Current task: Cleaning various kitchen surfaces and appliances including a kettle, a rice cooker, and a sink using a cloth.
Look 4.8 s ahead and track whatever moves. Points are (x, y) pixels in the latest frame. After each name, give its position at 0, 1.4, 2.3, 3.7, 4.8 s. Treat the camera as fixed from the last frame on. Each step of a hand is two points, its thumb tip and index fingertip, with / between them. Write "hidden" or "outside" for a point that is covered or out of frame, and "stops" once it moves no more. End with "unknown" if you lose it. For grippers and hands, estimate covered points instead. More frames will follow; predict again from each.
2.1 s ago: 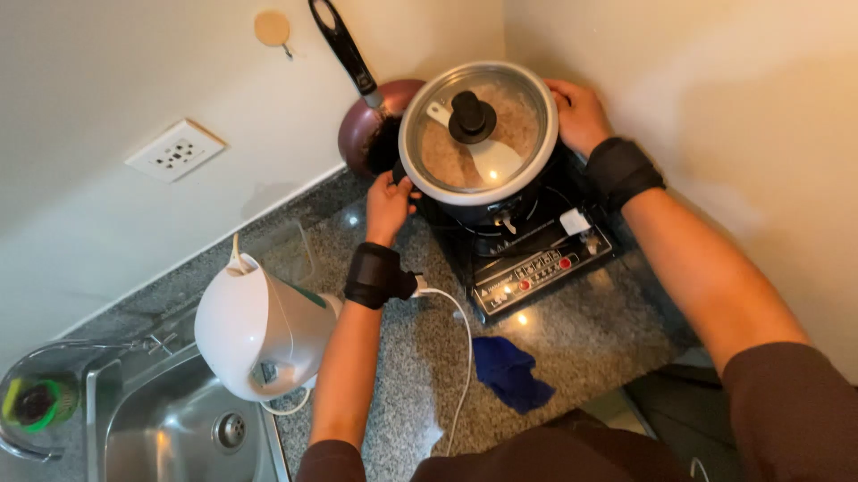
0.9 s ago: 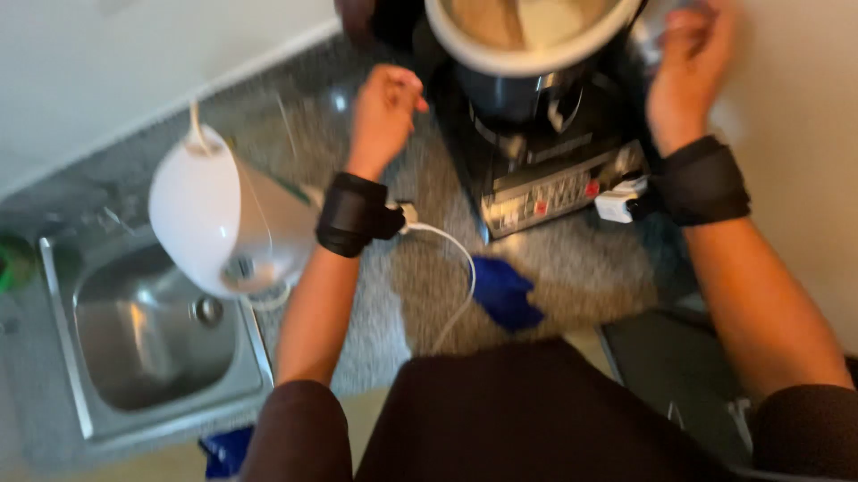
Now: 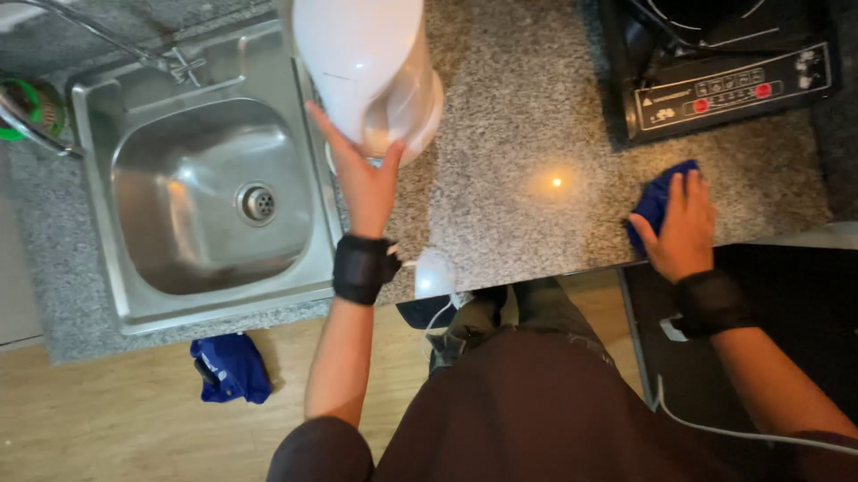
blue cleaning cloth: (664, 208) (690, 211) (697, 203) (442, 230) (392, 150)
white electric kettle: (369, 74) (420, 6) (410, 51) hidden (426, 73)
left hand: (396, 144)/(303, 109) (435, 78)/(379, 26) (422, 63)/(349, 37) (345, 307)/(325, 283) (306, 320)/(288, 304)
right hand: (633, 218)/(674, 177) (672, 219)/(715, 180) (694, 198)/(718, 155) (449, 247)/(434, 218) (392, 161)/(377, 127)

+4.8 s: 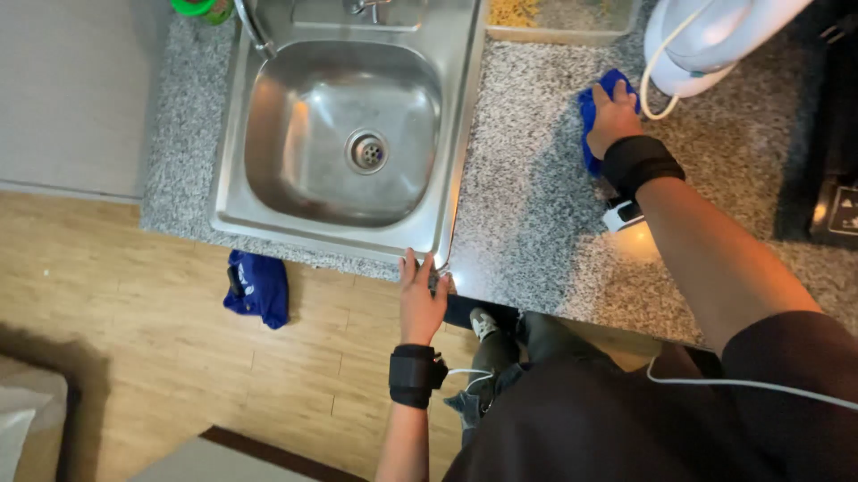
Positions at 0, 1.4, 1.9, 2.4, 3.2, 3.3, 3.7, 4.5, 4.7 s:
blue cleaning cloth: (603, 118) (476, 259) (321, 221) (236, 170) (243, 62) (238, 48) outside (267, 19) (315, 22)
left hand: (446, 278)/(432, 253) (301, 329)/(302, 319) (273, 240)/(273, 225) (267, 201)/(237, 153) (241, 68)/(241, 45) (241, 55)/(236, 30) outside (257, 38)/(262, 3) (304, 45)/(307, 8)
right hand: (595, 130)/(596, 82) (486, 262)/(466, 235) (333, 230)/(307, 218) (240, 184)/(242, 150) (476, 115)/(519, 79) (480, 115)/(529, 84) (457, 123)/(522, 99) (454, 132)/(520, 106) (447, 132)/(511, 111)

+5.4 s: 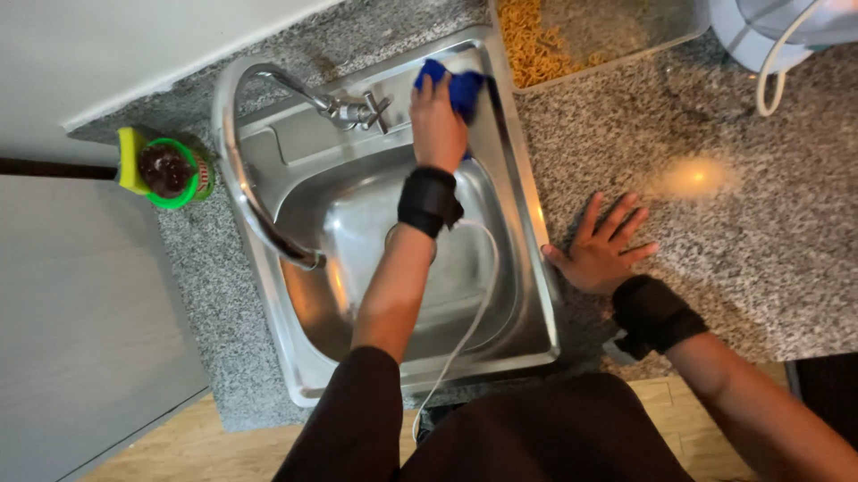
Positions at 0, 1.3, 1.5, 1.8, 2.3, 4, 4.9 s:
blue cleaning cloth: (452, 91) (534, 250) (545, 309) (481, 355) (403, 401) (268, 190) (287, 118)
left hand: (453, 113)/(446, 74) (517, 269)/(533, 239) (537, 326)/(553, 305) (477, 382)/(491, 351) (388, 424)/(404, 391) (268, 209)/(258, 177) (289, 129)/(285, 99)
right hand: (542, 247)/(600, 197) (565, 230)/(590, 199) unknown

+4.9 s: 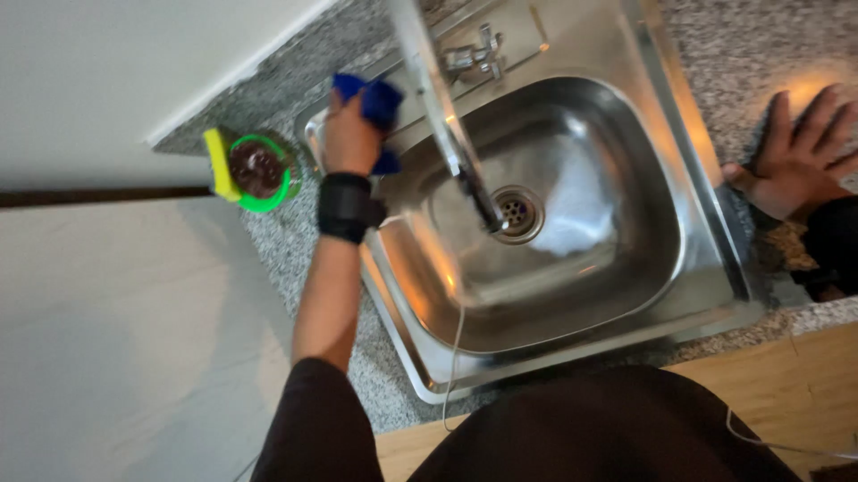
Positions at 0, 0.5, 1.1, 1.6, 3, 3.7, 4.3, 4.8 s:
blue cleaning cloth: (371, 110) (398, 101) (376, 126) (377, 124) (580, 36) (691, 73) (744, 301) (480, 376)
left hand: (374, 122)/(368, 90) (393, 105)/(382, 86) (357, 131)/(350, 117) (367, 125)/(373, 119) (608, 40)/outside (694, 108)/(721, 46) (741, 328)/(771, 305) (494, 411)/(506, 376)
right hand: (729, 167)/(788, 100) (714, 163)/(769, 86) (702, 161)/(755, 79) (702, 161)/(759, 77) (747, 183)/(818, 117) (758, 181)/(835, 107) (755, 180)/(819, 102) (819, 125)/outside

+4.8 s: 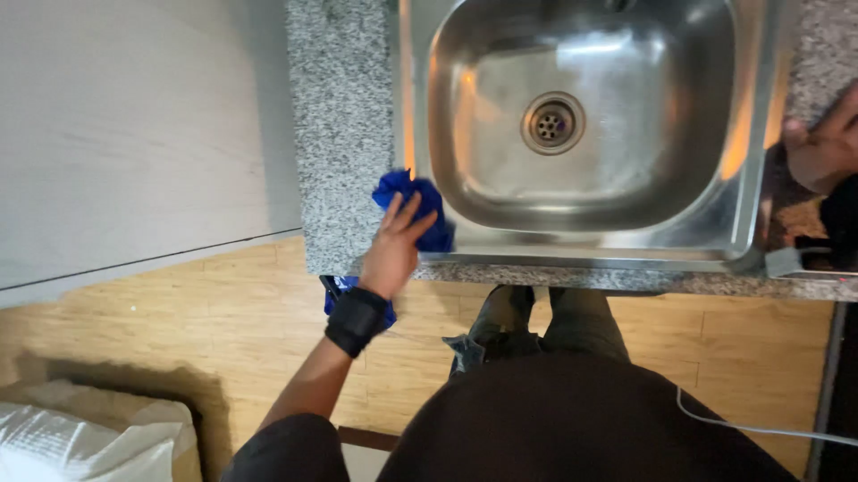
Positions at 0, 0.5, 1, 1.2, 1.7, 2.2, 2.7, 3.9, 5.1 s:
blue cleaning cloth: (413, 209) (342, 58) (349, 59) outside outside outside outside stops
left hand: (412, 245)/(438, 214) (356, 91)/(370, 61) (351, 74)/(368, 42) (359, 2)/outside outside outside outside outside outside
right hand: (783, 125)/(844, 89) (726, 124)/(799, 87) (721, 112)/(803, 75) (703, 109)/(781, 67) (677, 96)/(751, 61) (684, 90)/(761, 52) (685, 89)/(765, 44) outside outside

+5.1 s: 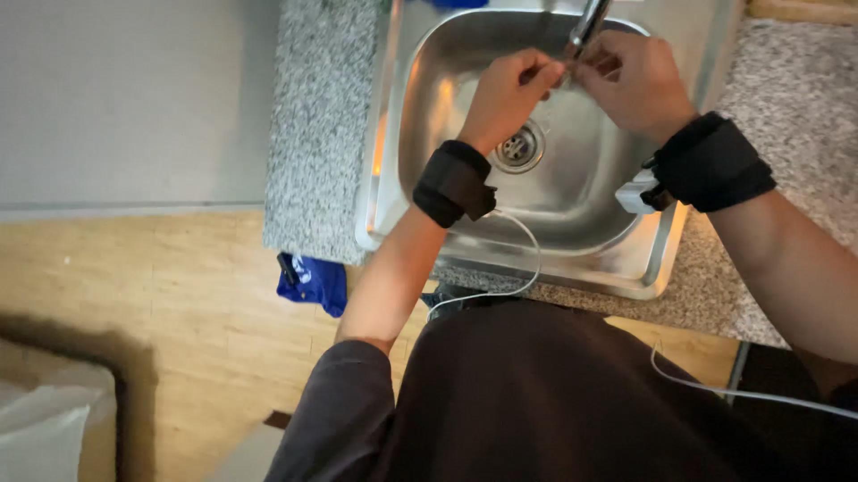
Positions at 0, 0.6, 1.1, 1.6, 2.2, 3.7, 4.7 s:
left hand: (561, 65)/(559, 70) (562, 66)/(568, 72) (597, 97)/(602, 41) (593, 83)/(594, 57) (578, 90)/(579, 99) (565, 86)/(569, 91) (593, 75)/(584, 82)
right hand: (582, 64)/(590, 57) (599, 18)/(603, 7) outside outside (594, 96)/(604, 92) (584, 94)/(588, 94) (596, 62)/(585, 71)

